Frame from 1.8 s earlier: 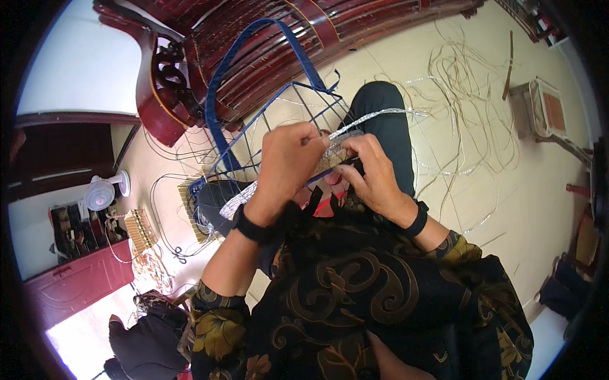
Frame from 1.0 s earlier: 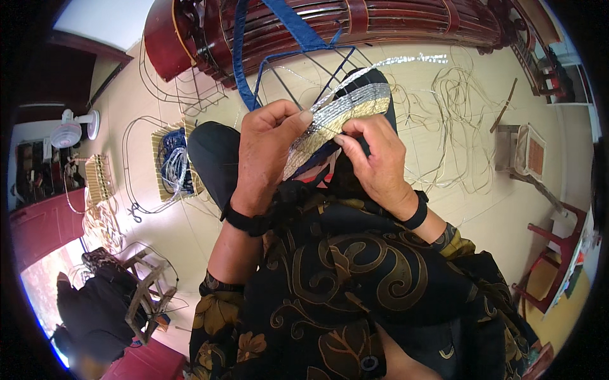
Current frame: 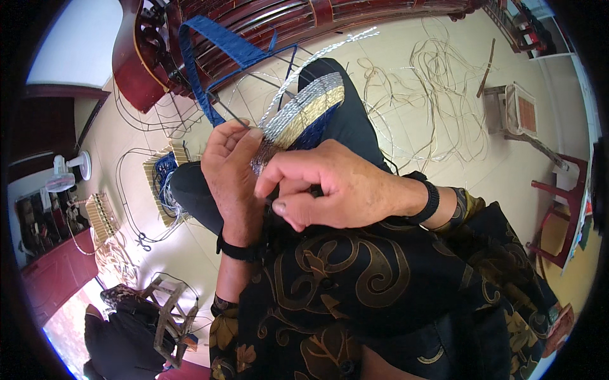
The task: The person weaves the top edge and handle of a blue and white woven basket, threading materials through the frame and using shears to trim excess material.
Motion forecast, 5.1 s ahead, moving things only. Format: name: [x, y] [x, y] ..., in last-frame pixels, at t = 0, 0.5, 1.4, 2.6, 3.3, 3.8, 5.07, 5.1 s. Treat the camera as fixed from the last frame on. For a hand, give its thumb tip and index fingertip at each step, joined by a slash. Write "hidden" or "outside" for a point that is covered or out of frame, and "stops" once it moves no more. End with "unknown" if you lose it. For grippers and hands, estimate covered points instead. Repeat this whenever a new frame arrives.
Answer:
blue and white woven wire-frame basket: [281, 103] [260, 136] [266, 107] [271, 112] [294, 130] [278, 116] [274, 112] [275, 112]
white twisted cord: [304, 65] [320, 49] hidden hidden hidden hidden [297, 88] [297, 88]
left hand: [262, 123]/[255, 116] [249, 105]/[251, 96] [302, 114]/[290, 109] [294, 111]/[288, 113] [301, 103]/[302, 95] [305, 120]/[300, 119] [264, 134]/[268, 137] [264, 133]/[268, 137]
right hand: [287, 195]/[274, 184] [250, 119]/[219, 126] [299, 95]/[301, 91] [307, 103]/[309, 98] [320, 112]/[305, 105] [318, 112]/[302, 106] [205, 195]/[200, 187] [205, 197]/[198, 190]

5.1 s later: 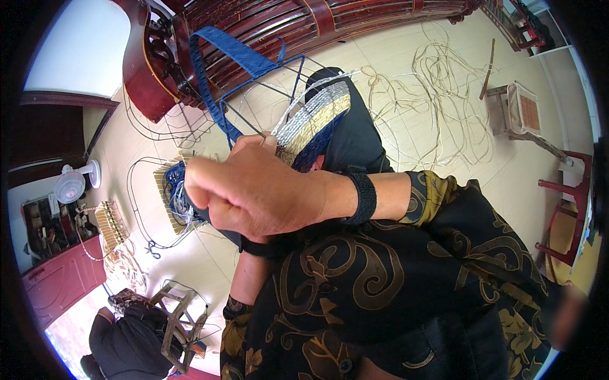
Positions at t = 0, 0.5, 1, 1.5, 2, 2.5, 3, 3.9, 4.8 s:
blue and white woven wire-frame basket: [285, 114] [290, 119] [303, 114] [301, 128] [298, 142] [296, 139] [297, 140] [294, 134] [300, 141]
white twisted cord: [306, 91] [304, 101] [322, 95] [310, 124] [293, 136] [291, 122] [279, 115] [293, 98] [294, 133]
left hand: [276, 135]/[280, 138] [273, 147]/[271, 151] [272, 148]/[273, 154] [252, 161]/[255, 167] [244, 160]/[245, 168] [243, 162]/[247, 164] [245, 169]/[244, 160] [252, 140]/[251, 135] [262, 133]/[274, 115]
right hand: [221, 195]/[215, 189] [215, 253]/[206, 238] [228, 208]/[208, 194] [349, 91]/[339, 90] [337, 106]/[329, 111] [349, 93]/[339, 85] [331, 70]/[315, 51] [330, 97]/[319, 75] [322, 110]/[310, 104]

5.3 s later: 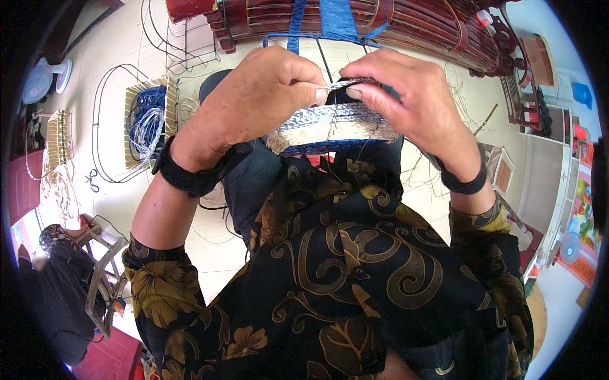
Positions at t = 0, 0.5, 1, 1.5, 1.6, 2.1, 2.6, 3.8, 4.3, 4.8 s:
blue and white woven wire-frame basket: [330, 103] [330, 104] [328, 106] [311, 100] [307, 97] [296, 98] [300, 100] [313, 109] [318, 112] [324, 112]
white twisted cord: [341, 84] [334, 92] [334, 100] [306, 93] [298, 91] [285, 88] [294, 95] [310, 110] [318, 117] [325, 119]
left hand: [328, 83]/[316, 90] [330, 83]/[328, 81] [326, 94]/[318, 92] [307, 126]/[301, 113] [306, 123]/[301, 109] [300, 112]/[293, 116] [268, 129]/[272, 137] [298, 92]/[295, 92] [306, 100]/[297, 105] [311, 95]/[301, 101]
right hand: [365, 76]/[364, 68] [353, 85]/[352, 79] [350, 93]/[352, 88] [331, 85]/[333, 82] [321, 83]/[326, 81] [304, 79]/[306, 76] [313, 86]/[324, 85] [326, 104]/[338, 98] [335, 113]/[348, 109] [349, 115]/[363, 112]

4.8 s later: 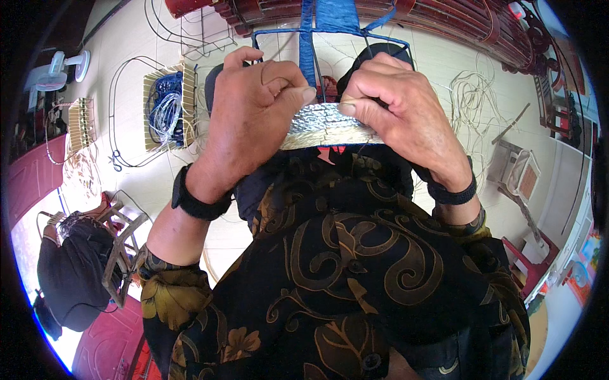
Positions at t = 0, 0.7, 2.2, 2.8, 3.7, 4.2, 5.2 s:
blue and white woven wire-frame basket: [327, 99] [332, 100] [317, 90] [310, 81] [312, 74] [296, 83] [321, 88]
white twisted cord: [327, 105] [334, 105] hidden [344, 81] [354, 71] stops
left hand: [314, 82]/[303, 88] [311, 62]/[308, 63] [307, 79]/[307, 75] [295, 81]/[298, 83] [291, 71]/[289, 74] [282, 75]/[277, 79] [322, 103]/[344, 82]
right hand: [353, 102]/[369, 100] [357, 100]/[351, 89] [320, 63]/[320, 54] [384, 11]/outside [143, 210]/[151, 189] [310, 59]/[316, 33] [390, 87]/[386, 74]

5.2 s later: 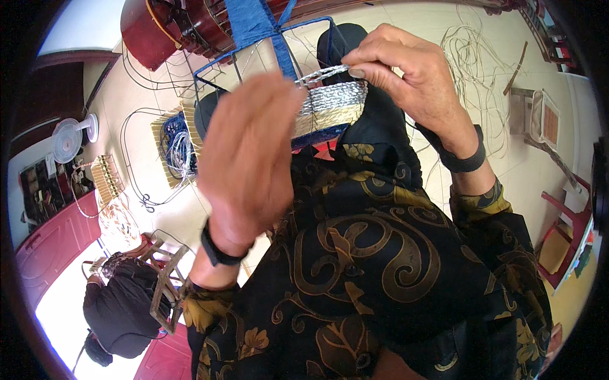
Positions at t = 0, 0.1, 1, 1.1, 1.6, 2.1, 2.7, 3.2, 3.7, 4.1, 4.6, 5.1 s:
white twisted cord: [325, 71] [325, 68] [321, 62] [321, 62] [320, 60] [316, 60] [310, 64] [311, 63] [312, 63] [313, 65] [318, 70] [311, 78]
left hand: [294, 108]/[301, 84] [274, 75]/[284, 54] [285, 79]/[278, 78] [284, 77]/[276, 78] [286, 72]/[273, 73] [280, 72]/[270, 73] [279, 75]/[270, 76] [279, 78]/[268, 77] [280, 78]/[268, 78] [281, 79]/[271, 79] [288, 82]/[279, 84] [289, 84]/[280, 86]
right hand: [365, 70]/[355, 58] [364, 56]/[355, 46] [365, 77]/[363, 68] [364, 76]/[362, 67] [363, 76]/[360, 65] [350, 92]/[333, 79] [351, 94]/[329, 88] [352, 98]/[330, 89] [353, 100]/[332, 88] [350, 97]/[334, 83] [351, 73]/[342, 51] [329, 100]/[327, 91]

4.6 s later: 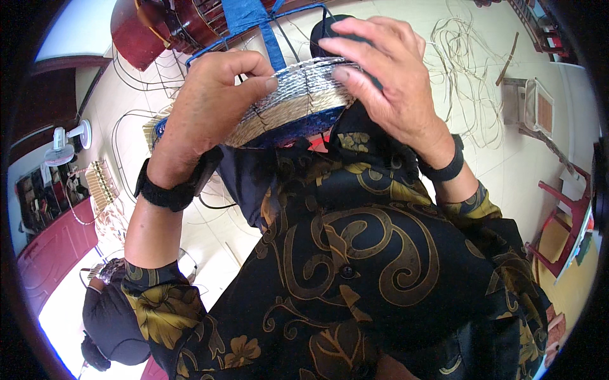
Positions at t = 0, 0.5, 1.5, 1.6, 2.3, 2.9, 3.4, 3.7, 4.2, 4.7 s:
blue and white woven wire-frame basket: [282, 84] [282, 85] [285, 87] [286, 87] [289, 89] [287, 83] [288, 85] [294, 84] [257, 91] [274, 72]
white twisted cord: [309, 62] [303, 70] [317, 64] [317, 64] [318, 65] [314, 61] [316, 62] [317, 60] [320, 58] [323, 54]
left hand: [279, 75]/[270, 78] [280, 77]/[271, 80] [307, 61]/[305, 59] [310, 61]/[308, 59] [322, 51]/[321, 53] [293, 31]/[305, 34] [312, 42]/[316, 48] [319, 50]/[316, 56] [269, 64]/[264, 55] [272, 68]/[271, 62]
right hand: [344, 64]/[334, 42] [322, 91]/[319, 83] [327, 57]/[337, 57] [327, 56]/[336, 57] [326, 48]/[333, 55] [329, 47]/[332, 55] [333, 53]/[342, 59] [331, 45]/[342, 50] [286, 66]/[298, 62] [395, 35]/[392, 38]

